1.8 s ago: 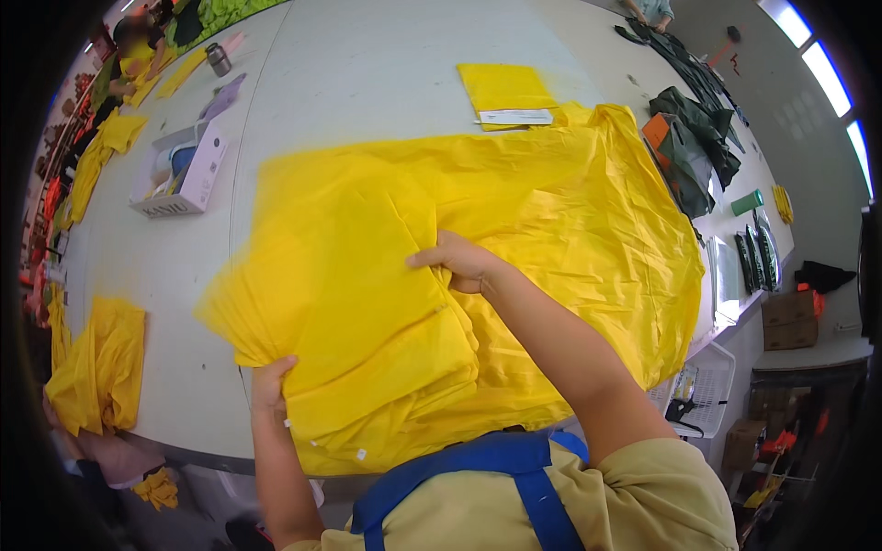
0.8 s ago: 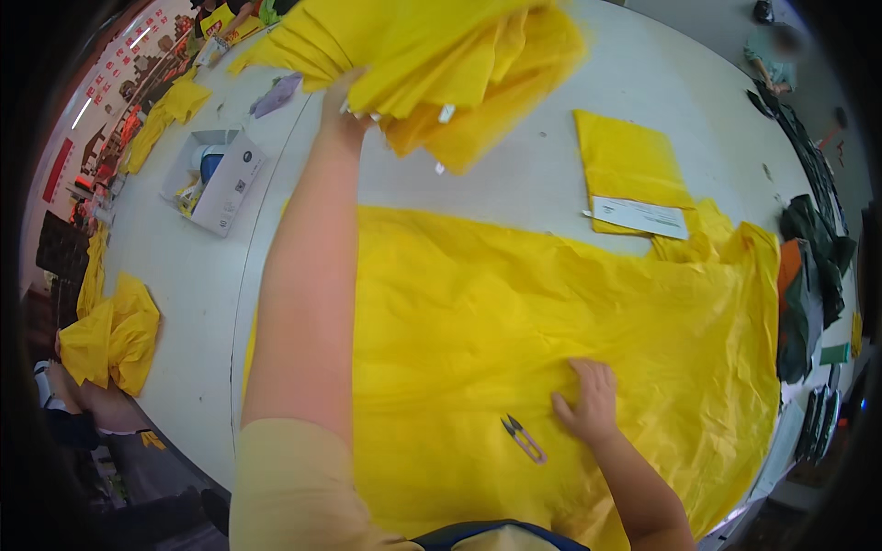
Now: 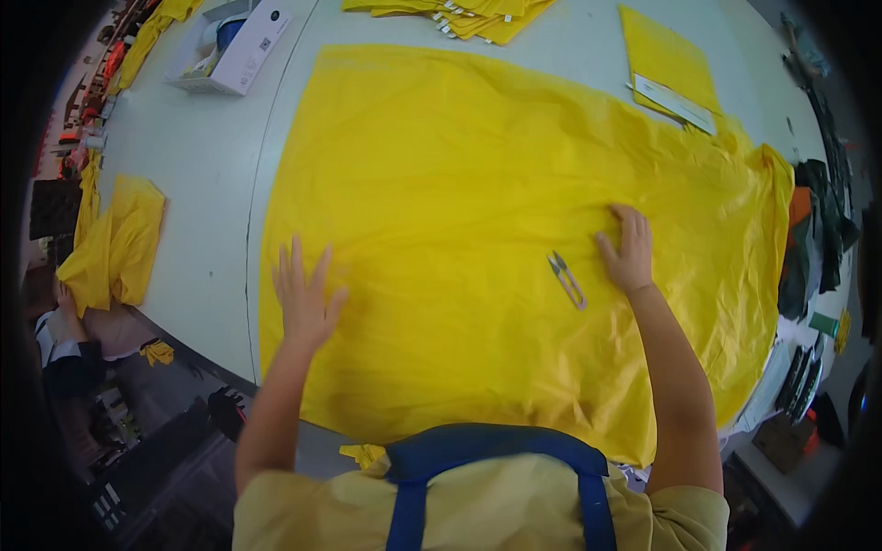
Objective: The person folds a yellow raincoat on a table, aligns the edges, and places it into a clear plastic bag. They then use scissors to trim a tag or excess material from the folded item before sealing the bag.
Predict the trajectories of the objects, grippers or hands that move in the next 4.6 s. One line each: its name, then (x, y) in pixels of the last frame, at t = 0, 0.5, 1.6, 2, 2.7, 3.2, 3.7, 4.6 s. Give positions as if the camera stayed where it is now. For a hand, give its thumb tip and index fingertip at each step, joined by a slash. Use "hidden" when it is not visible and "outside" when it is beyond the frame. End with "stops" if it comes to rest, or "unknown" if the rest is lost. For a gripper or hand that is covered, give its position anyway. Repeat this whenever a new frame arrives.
yellow raincoat: (496, 241) (496, 241) (496, 241) (603, 333) (635, 358) (647, 341) (615, 340) (551, 428)
small thread snips: (566, 280) (597, 292) hidden hidden hidden hidden hidden hidden
left hand: (343, 286)/(325, 245) (325, 322)/(307, 292) (479, 377)/(468, 343) (614, 468)/(643, 442) (613, 451)/(634, 430) (476, 333)/(431, 314) (416, 409)/(391, 375) (524, 489)/(517, 456)
right hand: (603, 239)/(617, 213) (608, 300)/(611, 282) (731, 313)/(746, 299) (667, 460)/(663, 457) (625, 467)/(633, 450) (743, 363)/(743, 352) (743, 351)/(753, 340) (586, 468)/(577, 463)

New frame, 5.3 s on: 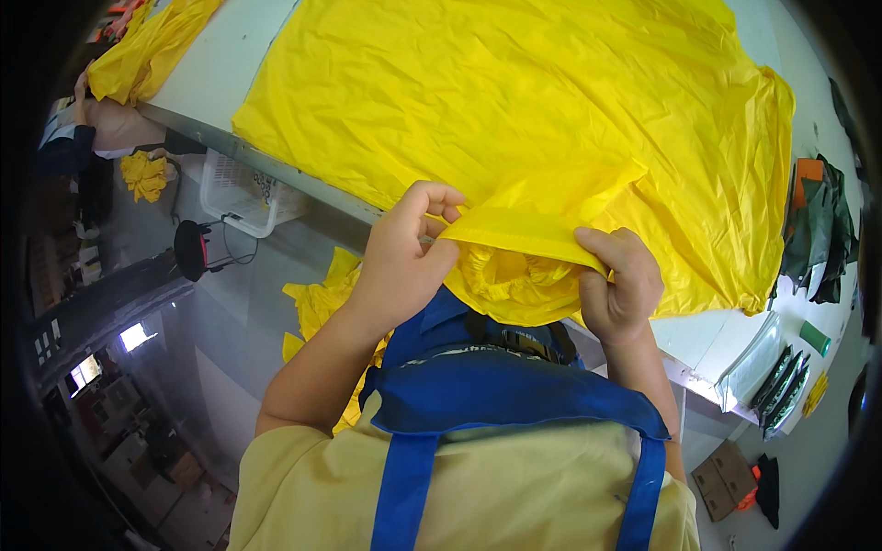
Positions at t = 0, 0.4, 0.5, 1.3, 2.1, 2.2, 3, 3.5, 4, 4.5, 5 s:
yellow raincoat: (537, 124) (536, 123) (537, 124) (558, 113) (657, 152) (654, 149) (637, 134) (629, 120) (623, 124) (601, 128) (606, 132)
small thread snips: hidden hidden hidden hidden hidden (774, 245) (751, 273) (691, 324) (691, 279) (713, 285) (669, 278)
left hand: (453, 245)/(458, 201) (486, 264)/(476, 190) (490, 264)/(480, 189) (534, 274)/(536, 270) (602, 231)/(611, 222) (606, 229)/(614, 223) (666, 206)/(680, 216) (659, 213)/(675, 225) (650, 225)/(667, 236) (567, 220)/(579, 200) (618, 245)/(630, 215)
right hand: (588, 258)/(585, 230) (601, 268)/(607, 257) (595, 281)/(597, 278) (558, 311)/(564, 315) (765, 272)/(771, 278) (764, 260)/(769, 263) (735, 265)/(738, 249) (675, 291)/(689, 279) (668, 285)/(703, 270) (699, 291)/(707, 284) (639, 284)/(672, 265)

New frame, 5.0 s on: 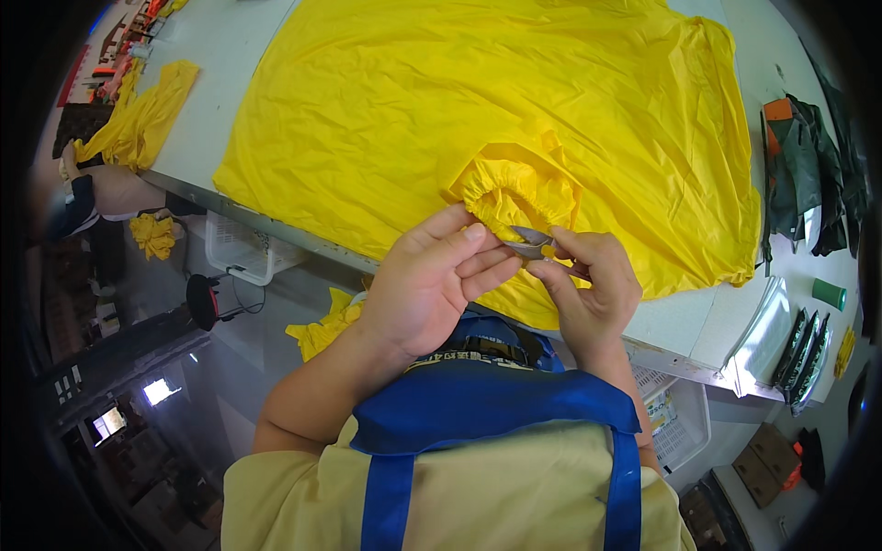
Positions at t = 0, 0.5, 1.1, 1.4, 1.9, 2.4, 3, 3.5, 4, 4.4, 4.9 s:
yellow raincoat: (496, 131) (486, 130) (487, 135) (473, 133) (462, 133) (460, 141) (462, 146) (456, 158) (490, 127) (559, 154) (562, 148)
small thread snips: (546, 251) (706, 273) (711, 334) stops
left hand: (471, 229)/(497, 199) (414, 221)/(400, 172) (371, 177)/(359, 166) (287, 128)/(291, 126) (308, 168)/(309, 170) (337, 163)/(337, 146) (273, 209)/(260, 215) (256, 237)/(250, 230) (379, 82)/(377, 53) (471, 153)/(480, 116) (484, 162)/(493, 123)
right hand: (526, 265)/(555, 238) (699, 278)/(698, 274) (570, 246)/(595, 220) (571, 247)/(600, 218) (638, 229)/(671, 226) (621, 240)/(650, 219) (566, 344)/(564, 329) (591, 359)/(596, 336) (658, 157)/(667, 141) (718, 284)/(725, 284) (737, 210)/(749, 210)

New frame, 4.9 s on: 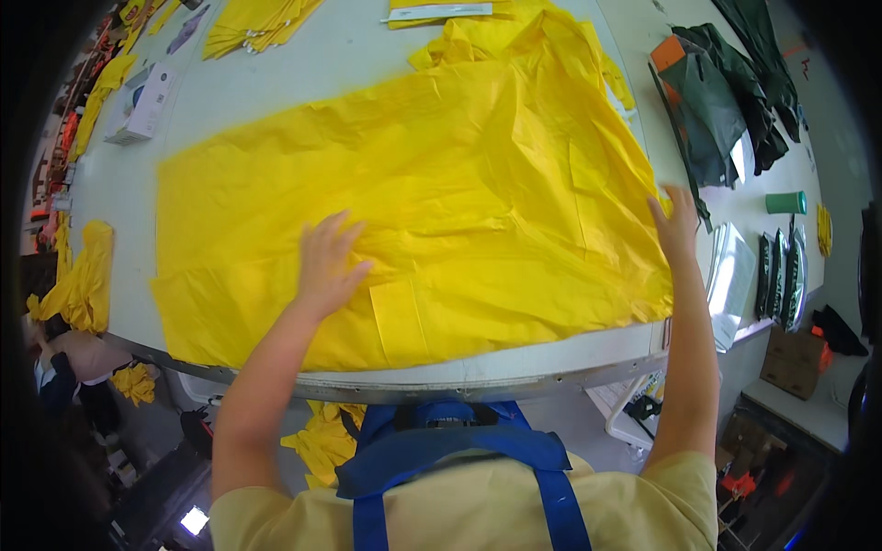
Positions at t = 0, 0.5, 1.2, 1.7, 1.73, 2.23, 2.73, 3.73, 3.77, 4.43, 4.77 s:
yellow raincoat: (434, 227) (437, 232) (421, 232) (439, 237) (437, 237) (398, 235) (284, 257) (360, 249) (361, 246) (339, 241) (346, 239)
left hand: (367, 269)/(361, 229) (449, 89)/(409, 54) (231, 202)/(239, 189) (503, 111)/(489, 117) (499, 105)/(487, 110) (363, 147)/(343, 115) (316, 288)/(300, 260) (249, 213)/(254, 210) (248, 214)/(253, 214) (236, 184)/(233, 186) (250, 162)/(244, 154)
right hand: (652, 197)/(666, 190) (523, 142)/(521, 133) (555, 232)/(552, 213) (640, 223)/(638, 211) (640, 227)/(638, 219) (507, 179)/(502, 142) (324, 225)/(333, 180) (494, 154)/(510, 124) (506, 160)/(522, 132) (519, 111)/(521, 100) (520, 115)/(523, 104)

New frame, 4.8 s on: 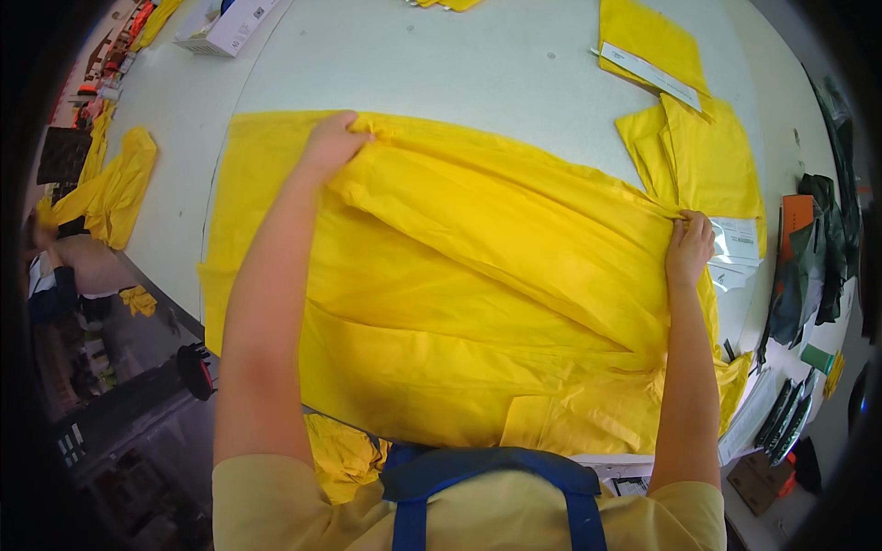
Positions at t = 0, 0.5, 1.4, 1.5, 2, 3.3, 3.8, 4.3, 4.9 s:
yellow raincoat: (475, 289) (457, 303) (545, 394) (543, 386) (551, 388) (471, 372) (493, 388) (725, 417) (646, 385)
left hand: (372, 144)/(362, 126) (348, 143)/(360, 131) (396, 371)/(386, 336) (391, 366)/(380, 332) (401, 364)/(393, 329) (247, 340)/(256, 330) (191, 330)/(200, 306) (762, 498)/(787, 480) (527, 452)/(546, 417)
right hand: (680, 222)/(686, 213) (717, 248)/(715, 233) (732, 394)/(740, 372) (726, 377)/(722, 367) (727, 370)/(726, 365) (602, 399)/(598, 386) (494, 447)/(532, 408) (471, 430)/(471, 407) (472, 455)/(473, 427)

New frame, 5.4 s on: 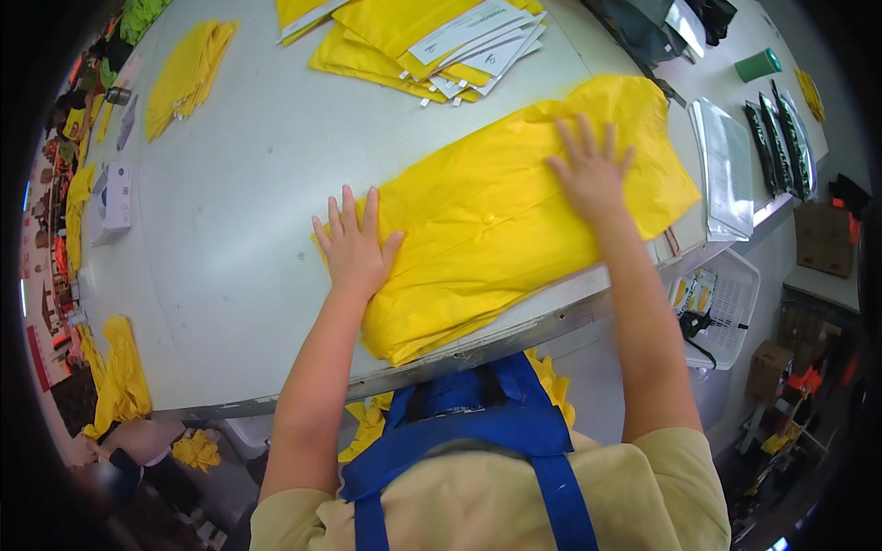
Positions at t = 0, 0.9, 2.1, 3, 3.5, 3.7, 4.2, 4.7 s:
yellow raincoat: (503, 214) (483, 244) (497, 233) (478, 241) (500, 240) (464, 245) (452, 248) (451, 259)
left hand: (394, 231)/(371, 189) (396, 384)/(396, 348) (520, 131)/(534, 103) (521, 123)/(518, 120) (474, 151)/(476, 106) (323, 316)/(297, 283) (355, 396)/(317, 374) (338, 378)/(314, 364)
right hand: (550, 159)/(562, 123) (655, 191)/(688, 172) (658, 246)/(674, 244) (605, 241)/(597, 235) (649, 152)/(670, 130) (795, 118)/(813, 124) (626, 130)/(618, 118) (506, 98)/(517, 104)

